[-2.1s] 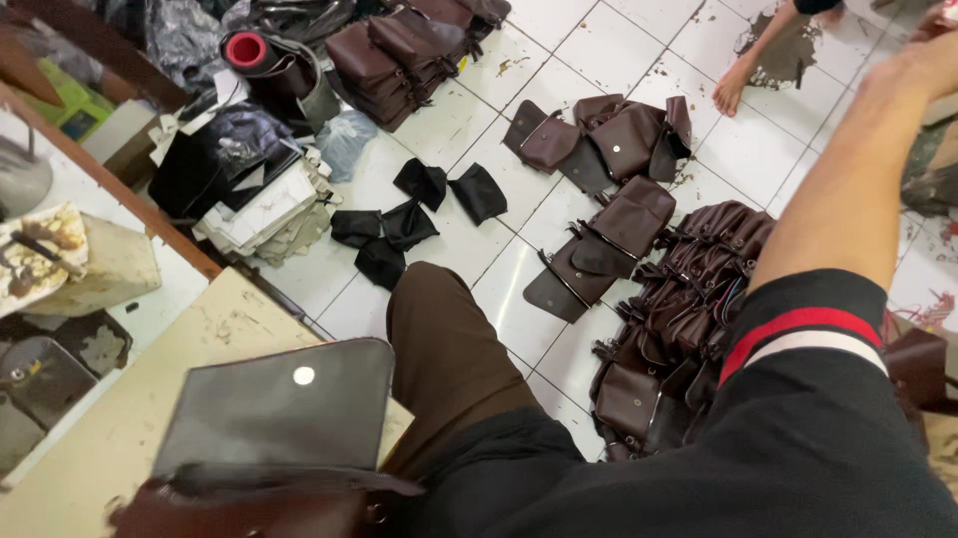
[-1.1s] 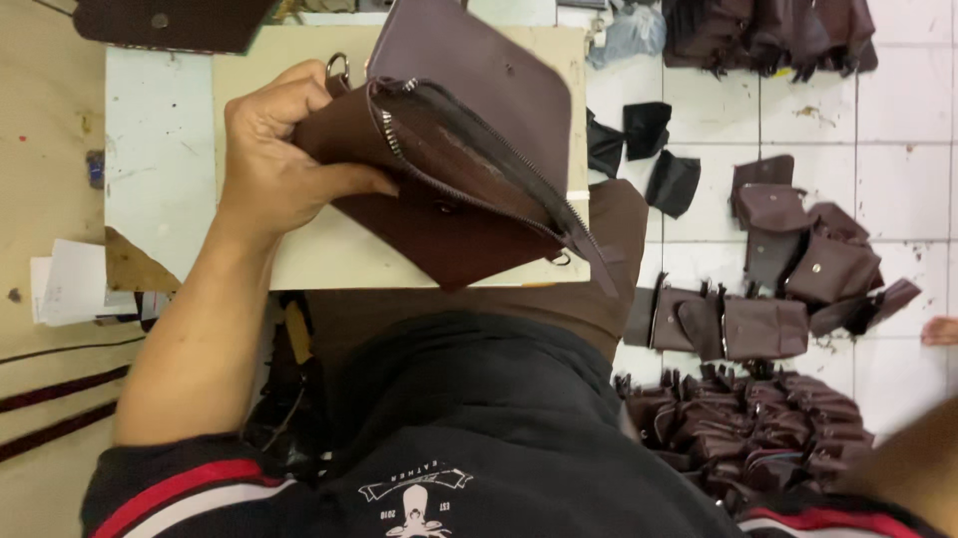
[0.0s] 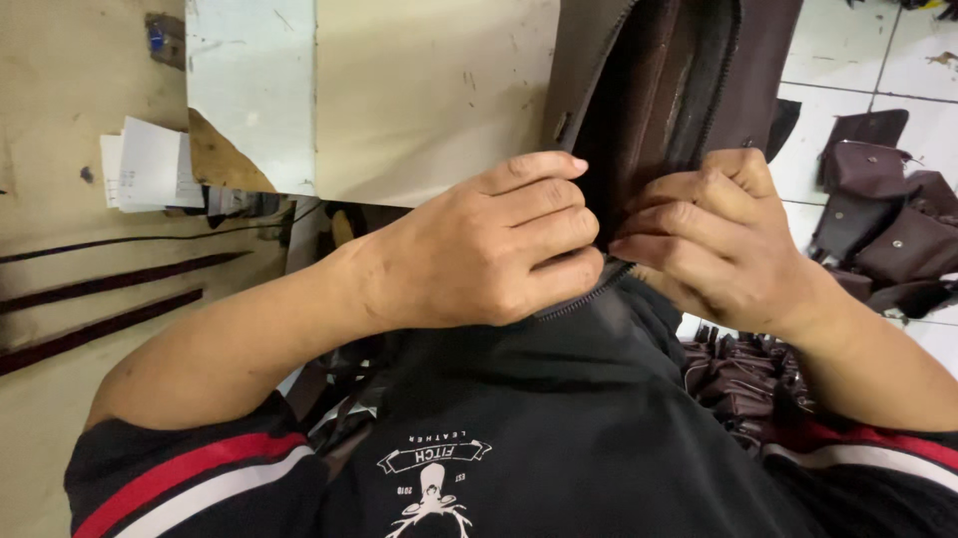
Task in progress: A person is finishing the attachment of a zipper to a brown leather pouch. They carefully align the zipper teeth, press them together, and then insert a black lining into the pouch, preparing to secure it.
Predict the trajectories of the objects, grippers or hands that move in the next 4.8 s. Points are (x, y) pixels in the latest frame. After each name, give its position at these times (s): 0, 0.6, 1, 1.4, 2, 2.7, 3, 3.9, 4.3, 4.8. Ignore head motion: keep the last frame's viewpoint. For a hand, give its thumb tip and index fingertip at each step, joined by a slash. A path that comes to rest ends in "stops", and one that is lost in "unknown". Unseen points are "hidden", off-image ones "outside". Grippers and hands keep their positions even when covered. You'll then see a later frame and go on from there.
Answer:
brown leather zipper pouch: (659, 120) (634, 110) (631, 108) (628, 109) (608, 100) (603, 101) (606, 99) (613, 103) stops
left hand: (603, 229)/(579, 258) (598, 210)/(598, 238) (584, 226)/(583, 245) (566, 215)/(567, 236) (551, 215)/(573, 209) (558, 226)/(578, 208) (556, 229)/(580, 209) (557, 225)/(583, 222) (566, 217)/(583, 232) (560, 229)/(581, 225)
right hand: (625, 259)/(618, 244) (642, 251)/(628, 246) (634, 251)/(627, 248) (632, 263)/(631, 252) (614, 252)/(635, 247) (613, 236)/(611, 222) (611, 239)/(607, 229) (610, 247)/(617, 246) stops

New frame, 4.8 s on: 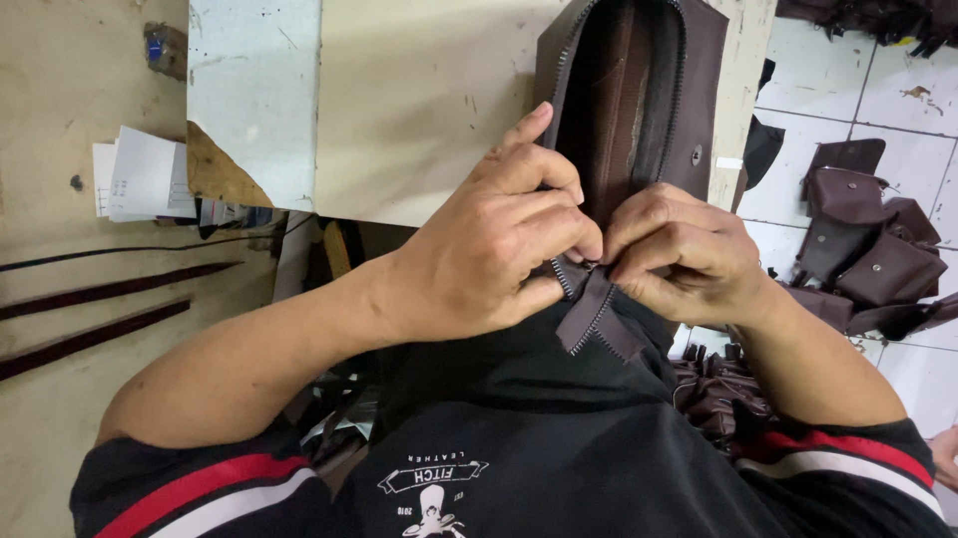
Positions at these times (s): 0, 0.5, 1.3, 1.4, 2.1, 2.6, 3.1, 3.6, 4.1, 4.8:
brown leather zipper pouch: (626, 134) (628, 137) (623, 135) (622, 135) (637, 136) (639, 146) (633, 154) (628, 157) (616, 151) (628, 151)
left hand: (565, 253)/(587, 251) (564, 257)/(587, 257) (560, 259)/(596, 255) (559, 262)/(595, 255) (577, 248)/(589, 253) (554, 245)/(579, 249) (577, 251)/(568, 259) (546, 248)/(566, 257) (541, 235)/(573, 246) (558, 244)/(584, 254)
right hand: (614, 274)/(620, 277) (612, 276)/(617, 276) (628, 279)/(618, 274) (628, 278)/(618, 274) (630, 282)/(614, 267) (619, 277)/(606, 258) (654, 246)/(654, 209) outside outside outside

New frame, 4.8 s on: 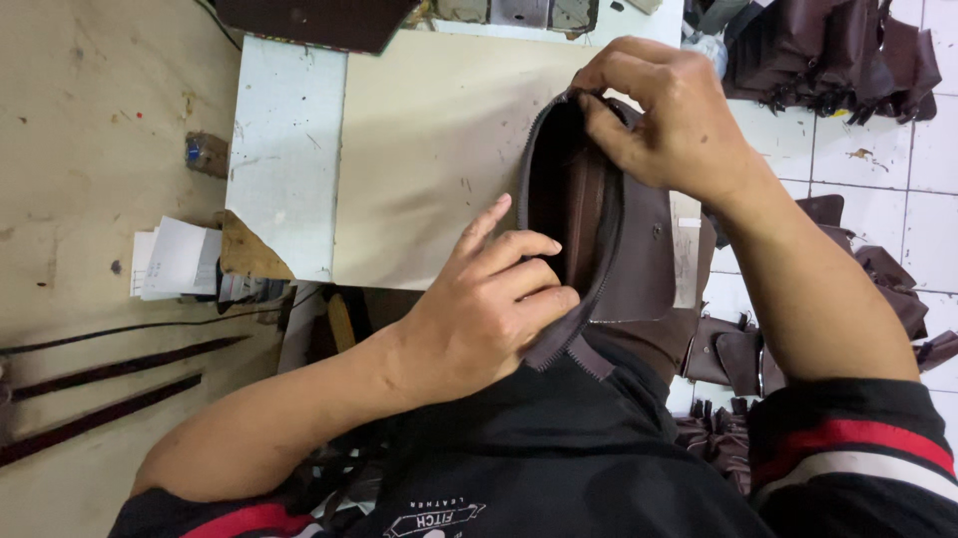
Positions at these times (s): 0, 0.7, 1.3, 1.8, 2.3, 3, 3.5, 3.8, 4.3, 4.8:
brown leather zipper pouch: (594, 217) (598, 218) (600, 219) (599, 212) (607, 218) (599, 221) (598, 216) (599, 218) (600, 205) (618, 207)
left hand: (545, 294)/(567, 301) (565, 297)/(571, 296) (555, 296)/(577, 291) (558, 284)/(558, 300) (545, 287)/(560, 303) (567, 289)/(561, 311) (561, 301)/(574, 307) (564, 309)/(574, 309) (548, 308)/(573, 299) (546, 298)/(584, 223)
right hand: (589, 96)/(582, 88) (593, 97)/(589, 93) (618, 120)/(613, 73) (593, 321)/(590, 308) (592, 320)/(589, 316) (630, 333)/(602, 333) (619, 337)/(607, 335) (626, 340)/(609, 336) (606, 328)/(604, 317) (562, 334)/(580, 294)

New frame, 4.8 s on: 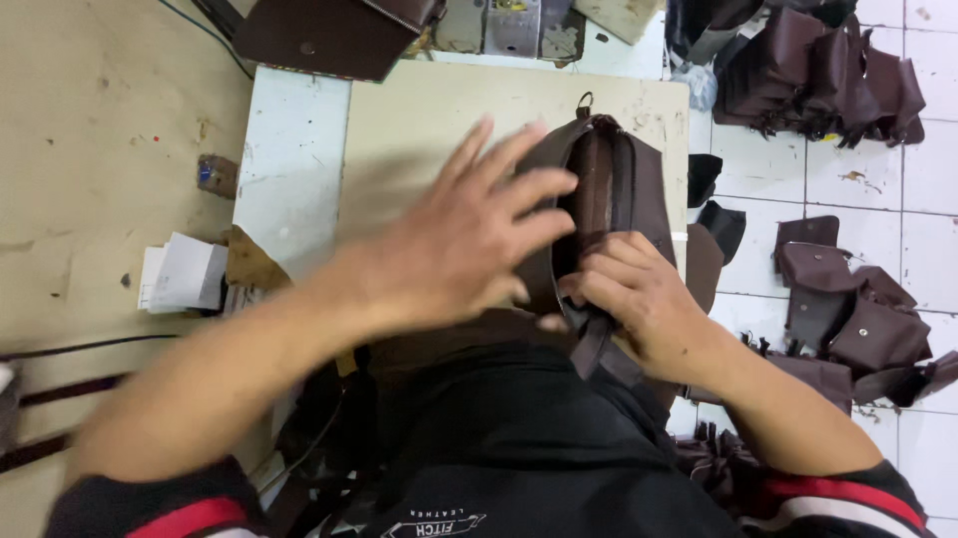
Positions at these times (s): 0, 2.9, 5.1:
left hand: (533, 300)/(567, 227) (532, 359)/(557, 253) (290, 75)/(237, 34)

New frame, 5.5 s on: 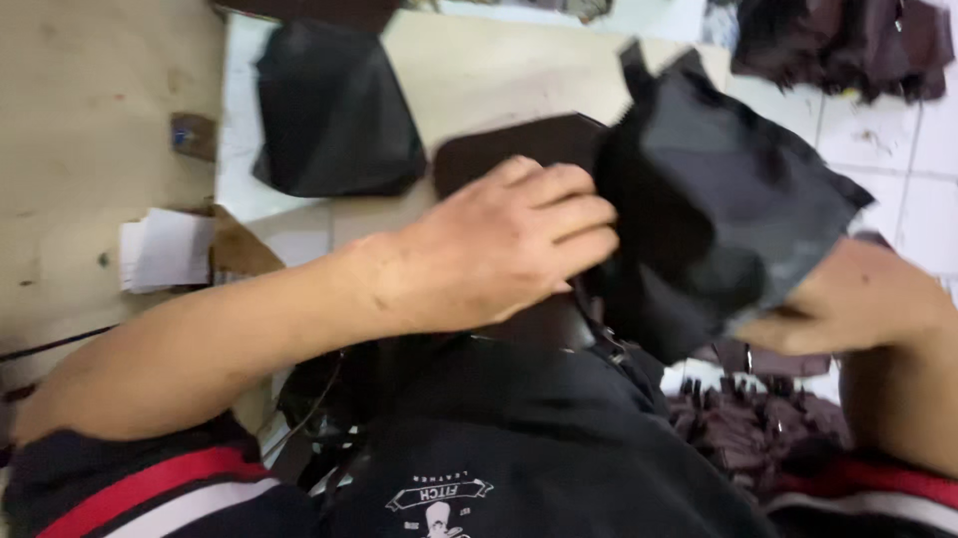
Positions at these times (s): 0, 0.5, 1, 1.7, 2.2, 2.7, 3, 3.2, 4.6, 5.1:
brown leather zipper pouch: (546, 224) (559, 270) (591, 282) (598, 282) (615, 285) (600, 289) (593, 282) (598, 248) (610, 244) (617, 246)
black fabric lining: (716, 209) (722, 203) (710, 244) (711, 255) (668, 244) (645, 249) (655, 277) (642, 247) (658, 250) (669, 247)
left hand: (568, 281)/(597, 246) (595, 179)/(592, 150) (605, 200)/(628, 152) (611, 194)/(639, 132) (613, 210)/(665, 156) (601, 197)/(658, 139) (666, 257)/(684, 233) (601, 332)/(638, 296) (635, 330)/(612, 319) (627, 309)/(613, 307)
right hand: (727, 320)/(712, 303) (903, 311)/(914, 320) (664, 189)/(637, 202) (659, 244)/(625, 210) (714, 279)/(729, 301) (688, 301)/(688, 317) (678, 350)/(669, 329) (671, 333)/(659, 326) (663, 332)/(650, 314) (638, 329)/(640, 322)

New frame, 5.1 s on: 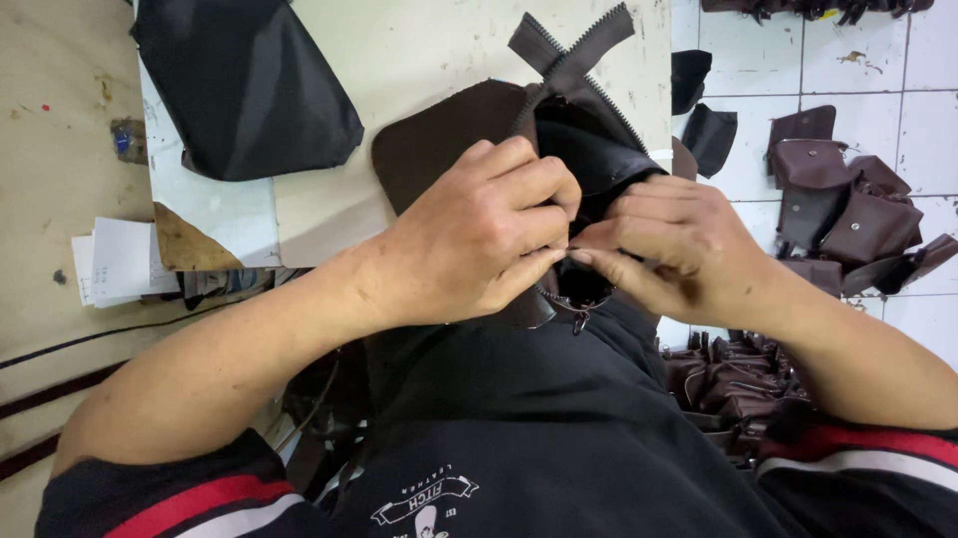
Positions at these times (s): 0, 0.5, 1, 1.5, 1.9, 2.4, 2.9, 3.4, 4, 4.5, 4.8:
brown leather zipper pouch: (542, 179) (532, 205) (497, 197) (499, 197) (513, 194) (517, 191) (504, 187) (492, 128) (518, 103) (515, 109) (515, 130)
black fabric lining: (596, 172) (576, 191) (561, 191) (570, 164) (559, 178) (555, 180) (547, 172) (539, 98) (566, 68) (555, 86) (553, 123)
left hand: (561, 246)/(544, 245) (520, 220)/(523, 241) (540, 226)/(508, 236) (510, 229)/(540, 213) (538, 332)/(514, 270) (561, 312)/(535, 274) (550, 300)/(531, 265) (544, 237)/(516, 217) (560, 205)/(523, 186) (539, 234)/(522, 210) (537, 240)/(517, 229)
right hand: (576, 265)/(579, 259) (582, 275)/(572, 258) (562, 283)/(560, 279) (566, 274)/(554, 265) (575, 281)/(556, 267) (591, 299)/(561, 277) (562, 308)/(547, 264) (562, 221)/(545, 205) (571, 170)/(563, 179) (572, 186)/(560, 187) (574, 239)/(551, 213)

